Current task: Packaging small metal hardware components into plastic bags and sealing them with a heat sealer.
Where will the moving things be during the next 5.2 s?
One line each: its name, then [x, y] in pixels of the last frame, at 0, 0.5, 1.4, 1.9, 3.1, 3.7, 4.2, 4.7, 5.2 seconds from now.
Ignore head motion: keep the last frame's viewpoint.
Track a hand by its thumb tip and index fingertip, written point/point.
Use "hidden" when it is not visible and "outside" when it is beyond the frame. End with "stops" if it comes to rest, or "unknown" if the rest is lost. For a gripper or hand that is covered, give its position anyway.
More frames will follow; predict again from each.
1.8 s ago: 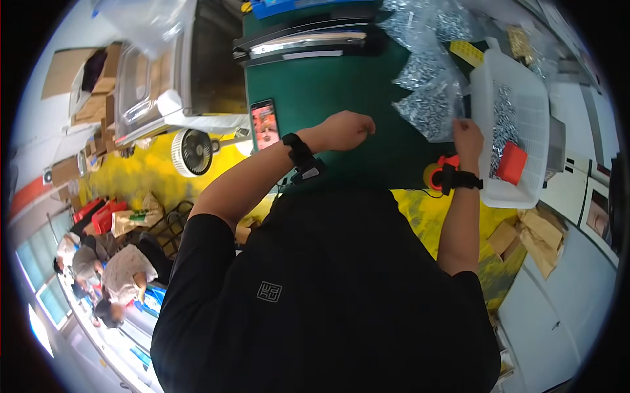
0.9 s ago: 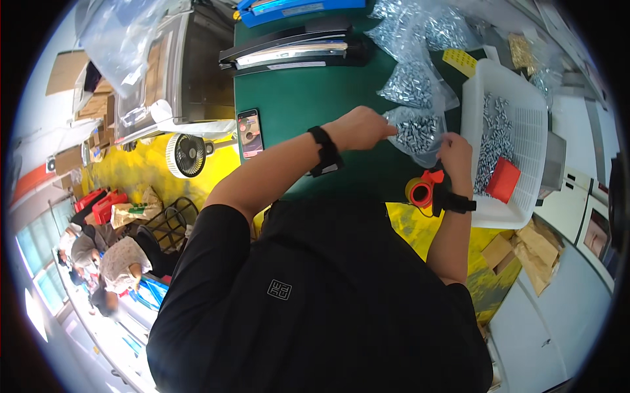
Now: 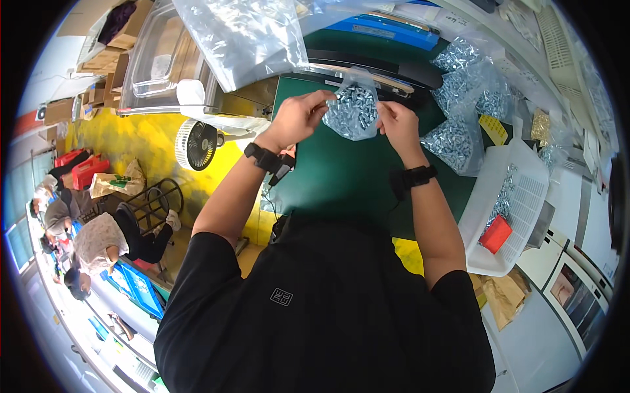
black heat sealer arm: [366, 64] [366, 64] [366, 64] [366, 64] [366, 64] [366, 64] [367, 74] stops
left hand: [325, 112]/[328, 99] [343, 120]/[347, 98] [314, 96]/[316, 105] [312, 90]/[312, 98] [315, 62]/[310, 73] [324, 53]/[318, 57] [377, 59]/[369, 59] [377, 58]/[365, 58] [374, 60]/[363, 61]
right hand: [382, 108]/[378, 103] [374, 118]/[369, 105] [399, 106]/[389, 110] [387, 103]/[383, 111] [396, 83]/[401, 81] [400, 90]/[403, 77] [411, 94]/[412, 74] [547, 156]/[534, 156] [543, 206]/[532, 209]

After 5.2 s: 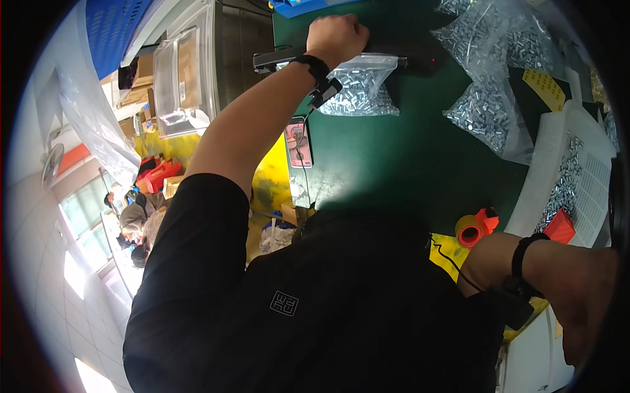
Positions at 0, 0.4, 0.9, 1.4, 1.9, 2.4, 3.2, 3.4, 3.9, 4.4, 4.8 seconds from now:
clear plastic bag of metal parts: [360, 89] [360, 89] [360, 89] [360, 89] [360, 89] [360, 89] [360, 89] [360, 89] [355, 83] [349, 83] [341, 84]
black heat sealer arm: [346, 53] [347, 51] [345, 49] [346, 47] [316, 52] [353, 50] [305, 46] stops
left hand: [360, 28]/[352, 32] [361, 26]/[354, 30] [364, 27]/[356, 30] [364, 24]/[355, 27] [366, 26]/[357, 30] [367, 25]/[359, 28] [337, 164]/[340, 161] [334, 170]/[336, 167] [344, 172]/[346, 167] [345, 167]/[347, 162] [340, 149]/[343, 144]
right hand: [572, 280]/[546, 279] [561, 282]/[536, 276] [530, 285]/[504, 276] [474, 309]/[449, 297] [452, 300]/[423, 286] [420, 163]/[410, 154] [414, 59]/[414, 53] [410, 48]/[414, 41] [404, 47]/[411, 44] [396, 49]/[400, 47] [389, 65]/[395, 65]

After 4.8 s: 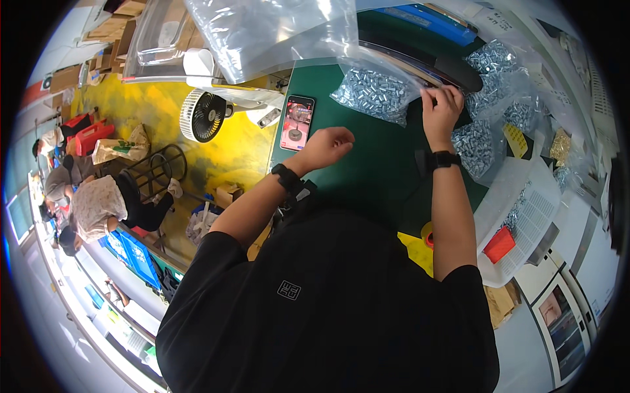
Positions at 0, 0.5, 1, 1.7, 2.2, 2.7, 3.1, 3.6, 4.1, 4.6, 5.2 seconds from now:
black heat sealer arm: [406, 51] [406, 51] [406, 51] [406, 51] [406, 51] [406, 51] [406, 51] [406, 51] [406, 51] [395, 54] [387, 58]
left hand: [350, 146]/[351, 142] [349, 61]/[342, 55] [333, 65]/[336, 71] [333, 74]/[330, 68] [357, 95]/[344, 78] [338, 55]/[342, 58] [339, 44]/[343, 48] [338, 43]/[338, 46] [327, 41]/[322, 46] [394, 31]/[393, 21] [397, 37]/[390, 33]
right hand: [424, 90]/[429, 93] [430, 89]/[422, 88] [428, 98]/[418, 104] [402, 119]/[406, 104] [385, 116]/[399, 96] [424, 93]/[422, 92] [430, 81]/[435, 80] [428, 75]/[433, 76] [428, 75]/[440, 72] [429, 76]/[449, 73] [411, 122]/[420, 112]

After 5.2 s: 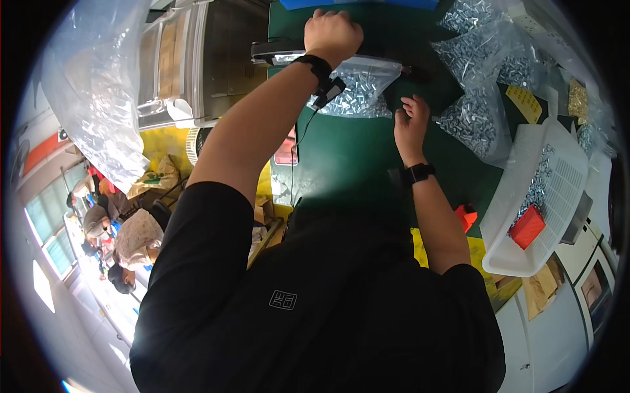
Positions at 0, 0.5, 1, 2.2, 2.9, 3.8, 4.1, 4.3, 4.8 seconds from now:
black heat sealer arm: [343, 52] [343, 51] [342, 49] [326, 42] stops
left hand: [351, 25]/[344, 24] [354, 26]/[342, 32] [353, 19]/[340, 26] [268, 193]/[271, 192] [273, 189]/[276, 188] [274, 190]/[277, 189] [273, 189]/[277, 188] [277, 179]/[276, 177] [308, 159]/[283, 143]
right hand: [399, 109]/[405, 96] [390, 128]/[393, 117] [382, 147]/[383, 138] [324, 141]/[315, 126] [316, 136]/[302, 110] stops

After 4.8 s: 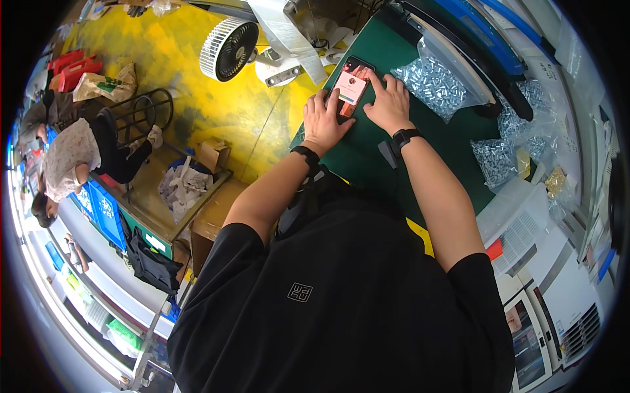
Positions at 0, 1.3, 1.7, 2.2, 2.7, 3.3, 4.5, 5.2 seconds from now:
smartphone: [351, 87] [351, 87] [351, 87] [351, 87] [353, 87] [364, 95] [436, 169] [453, 169]
left hand: [350, 119]/[337, 90] [351, 117]/[338, 91] [350, 118]/[337, 92] [350, 118]/[337, 93] [351, 116]/[337, 89] [360, 118]/[337, 81] [426, 136]/[440, 140] [429, 193]/[452, 157]
right hand: [371, 103]/[371, 71] [377, 102]/[378, 75] [377, 99]/[381, 76] [376, 104]/[379, 82] [371, 109]/[377, 87] [386, 101]/[381, 97] [476, 147]/[434, 123] [492, 142]/[445, 117]

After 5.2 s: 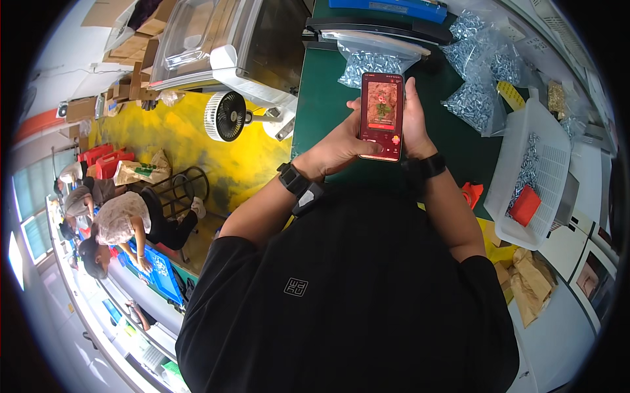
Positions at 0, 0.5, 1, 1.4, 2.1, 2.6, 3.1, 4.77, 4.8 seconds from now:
smartphone: [381, 116] [380, 111] [336, 100] [321, 107] [306, 121] [301, 129] [298, 158] hidden hidden
left hand: [378, 148]/[388, 111] [362, 103]/[389, 99] [305, 89]/[349, 86] [293, 95]/[334, 85] [281, 110]/[318, 102] [275, 120]/[311, 109] [297, 155]/[304, 144] [297, 182]/[296, 183] [296, 174]/[296, 175]
right hand: [415, 77]/[363, 85] [421, 72]/[376, 64] [442, 91]/[412, 86] [472, 119]/[451, 116] [446, 144]/[438, 145] [438, 146]/[433, 146] [432, 152]/[430, 150] [430, 79]/[432, 76] [433, 71]/[435, 68]

